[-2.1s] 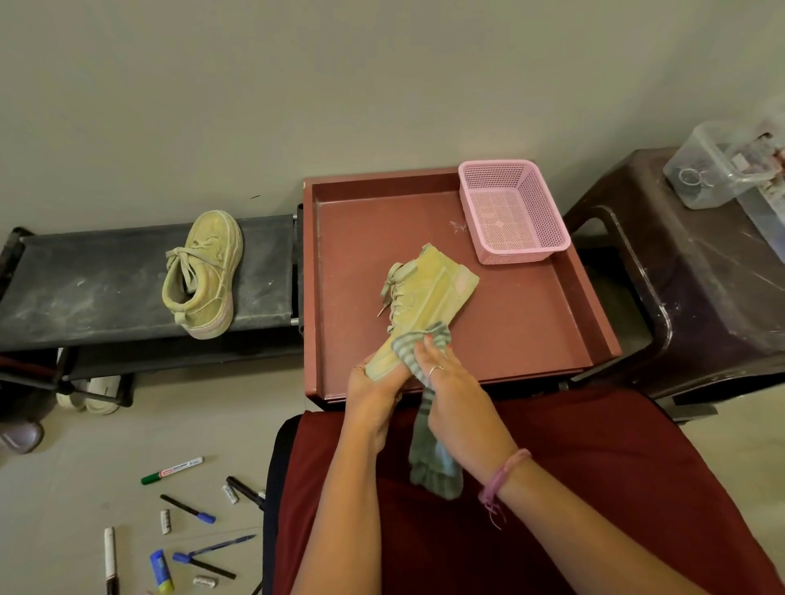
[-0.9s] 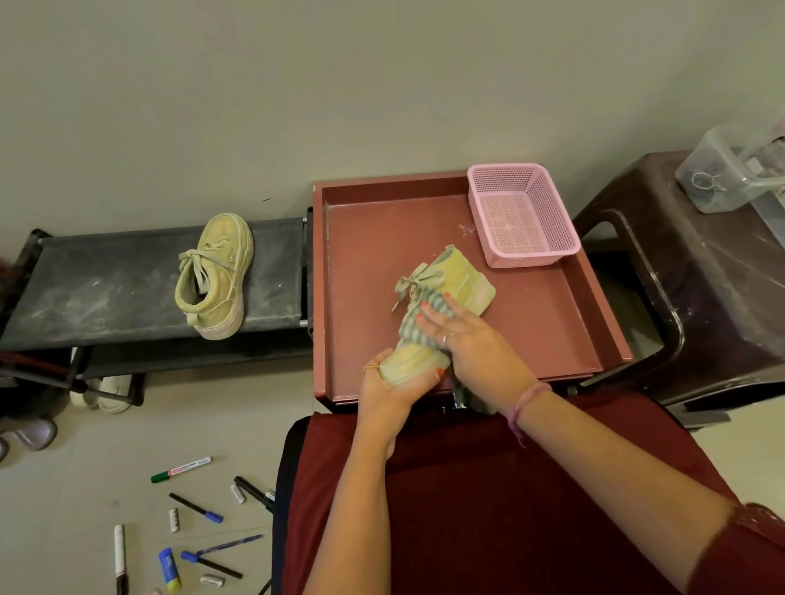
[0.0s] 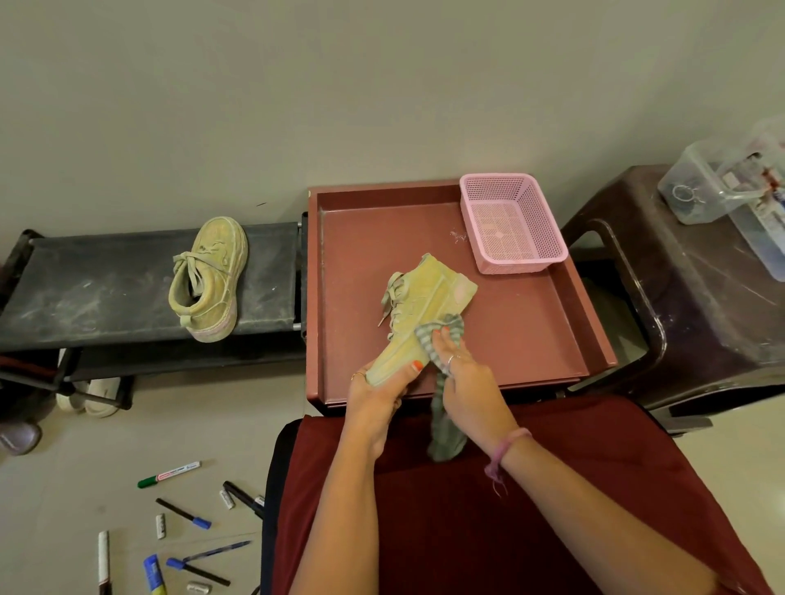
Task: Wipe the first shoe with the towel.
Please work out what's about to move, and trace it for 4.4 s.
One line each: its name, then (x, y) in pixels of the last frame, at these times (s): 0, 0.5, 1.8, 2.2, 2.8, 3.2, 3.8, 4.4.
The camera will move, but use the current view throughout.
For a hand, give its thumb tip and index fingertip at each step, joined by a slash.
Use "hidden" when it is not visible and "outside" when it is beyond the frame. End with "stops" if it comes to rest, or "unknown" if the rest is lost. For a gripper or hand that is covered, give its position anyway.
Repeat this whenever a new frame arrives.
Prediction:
pale yellow sneaker: (421, 314) (425, 313) (424, 319) (420, 313) (419, 312) (405, 314) (409, 332) (417, 338)
green striped towel: (442, 374) (444, 381) (441, 363) (427, 378) (450, 376) (564, 341) (520, 342) (513, 336)
left hand: (420, 366)/(413, 360) (429, 366)/(409, 356) (422, 361)/(387, 346) (401, 349)/(381, 340) (428, 335)/(376, 334) (369, 339)/(336, 336) (381, 344)/(342, 347) (388, 352)/(333, 361)
right hand: (458, 370)/(438, 322) (461, 378)/(439, 328) (473, 365)/(435, 314) (452, 401)/(427, 336) (462, 377)/(438, 327) (576, 315)/(573, 279) (478, 373)/(452, 330) (530, 367)/(503, 292)

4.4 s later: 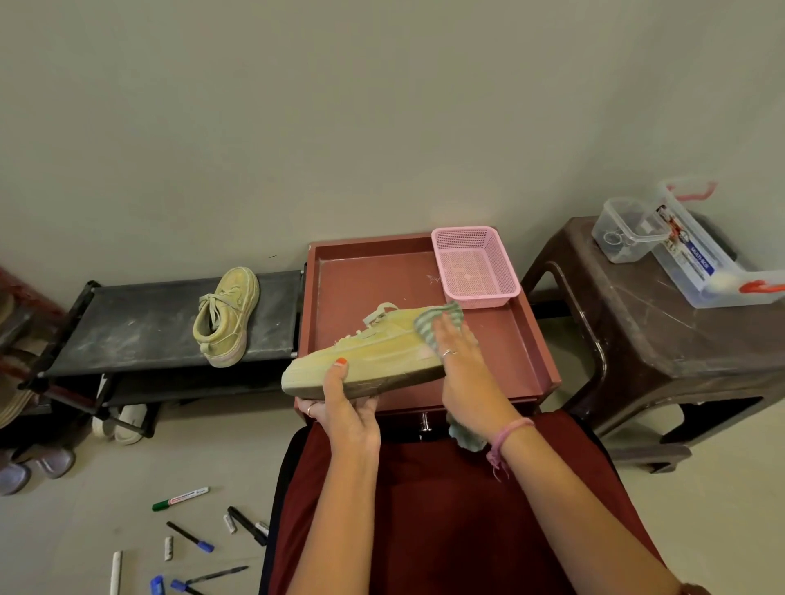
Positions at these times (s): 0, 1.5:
pale yellow sneaker: (374, 353) (420, 328)
left hand: (348, 361)/(310, 372) (401, 334)/(424, 336)

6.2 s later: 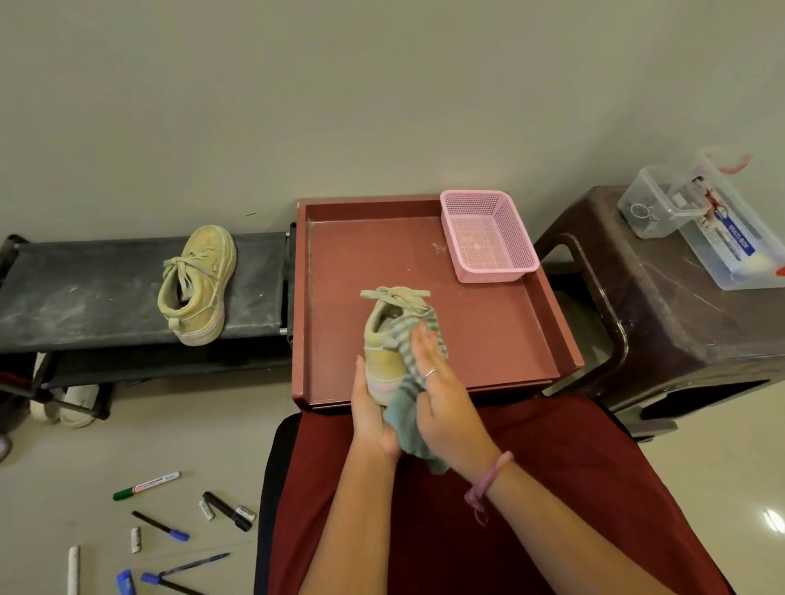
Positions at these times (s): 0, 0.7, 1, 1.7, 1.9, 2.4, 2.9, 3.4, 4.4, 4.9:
pale yellow sneaker: hidden (375, 334) (358, 329) (387, 339) (391, 336) (395, 330) (412, 337) (419, 337) stops
green striped towel: hidden (424, 401) (452, 344) (431, 348) (434, 318) (424, 297) (410, 278) (424, 305) (407, 326) (420, 307)

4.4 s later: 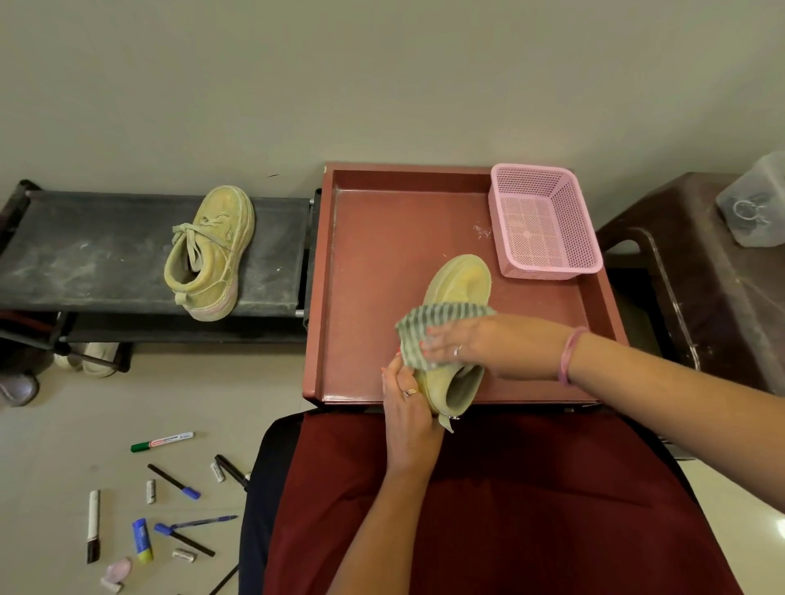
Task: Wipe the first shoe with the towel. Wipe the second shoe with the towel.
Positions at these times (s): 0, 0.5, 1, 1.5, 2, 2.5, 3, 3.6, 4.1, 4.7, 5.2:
pale yellow sneaker: (453, 337) (456, 340) (463, 343) (450, 340) (418, 329) (425, 331) (421, 327) (327, 253) (262, 245) (269, 241) (270, 253)
green striped towel: (439, 331) (457, 308) (447, 305) (467, 270) (453, 306) (464, 312) (449, 395) (474, 396) (446, 320) (435, 317) (435, 318)
left hand: (436, 398)/(413, 358) (435, 402)/(416, 348) (438, 400)/(425, 354) (432, 401)/(413, 352) (437, 389)/(402, 363) (441, 387)/(402, 360) (442, 383)/(406, 358) (359, 302)/(309, 296) (291, 285)/(246, 272) (295, 285)/(250, 271) (223, 349)/(158, 303)
right hand: (465, 346)/(412, 346) (487, 313)/(432, 292) (452, 314)/(414, 310) (479, 274)/(449, 248) (461, 294)/(441, 252) (481, 320)/(440, 276) (454, 385)/(445, 333) (474, 371)/(446, 326) (457, 298)/(451, 277) (443, 296)/(435, 279) (443, 295)/(435, 275)

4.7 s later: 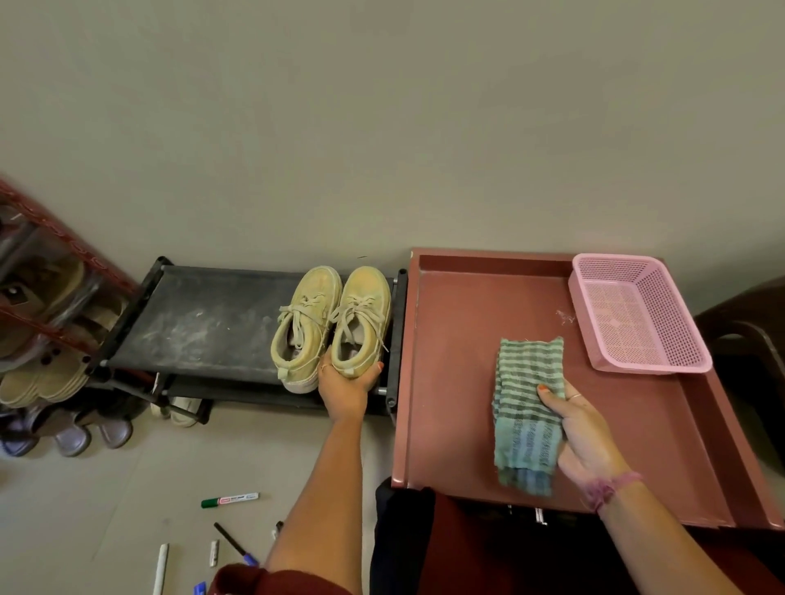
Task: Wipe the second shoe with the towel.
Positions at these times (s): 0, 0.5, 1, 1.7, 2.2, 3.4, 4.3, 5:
pale yellow sneaker: (305, 329) (305, 329) (308, 328) (281, 324) (499, 430) (586, 431) (568, 436) (627, 420)
green striped towel: (529, 413) (530, 415) (540, 441) (584, 449) (648, 506) (655, 463) (639, 459) (707, 488)
left hand: (382, 364)/(341, 348) (311, 423)/(263, 377) (278, 398)/(288, 355) (292, 395)/(266, 328) (514, 554)/(501, 424) (657, 523)/(616, 398) (642, 501)/(620, 416) (694, 516)/(647, 391)
right hand: (537, 392)/(527, 372) (539, 392)/(529, 370) (553, 414)/(540, 393) (600, 422)/(583, 401) (681, 479)/(652, 445) (662, 444)/(615, 398) (625, 507)/(590, 448) (739, 502)/(709, 468)

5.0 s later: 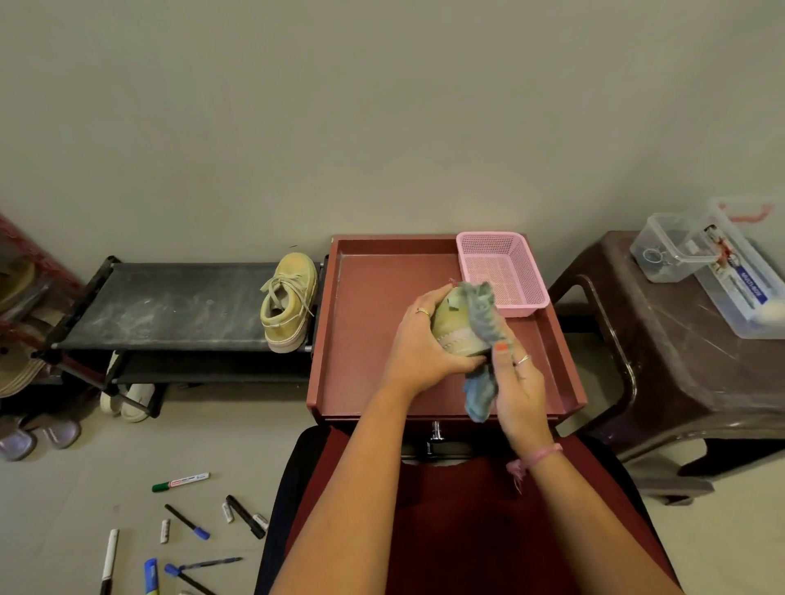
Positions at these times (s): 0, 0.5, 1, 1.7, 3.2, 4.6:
pale yellow sneaker: (459, 323) (462, 316) (463, 315) (467, 325) (432, 325) (379, 348)
green striped towel: (481, 340) (483, 331) (477, 324) (490, 355) (454, 364) (392, 339)
left hand: (483, 365)/(456, 292) (492, 356)/(460, 284) (485, 338)/(459, 283) (496, 363)/(468, 293) (459, 366)/(422, 299) (401, 388)/(365, 322)
right hand: (497, 345)/(481, 327) (493, 345)/(484, 321) (477, 354)/(468, 322) (488, 317)/(475, 307) (464, 331)/(452, 313) (400, 341)/(381, 330)

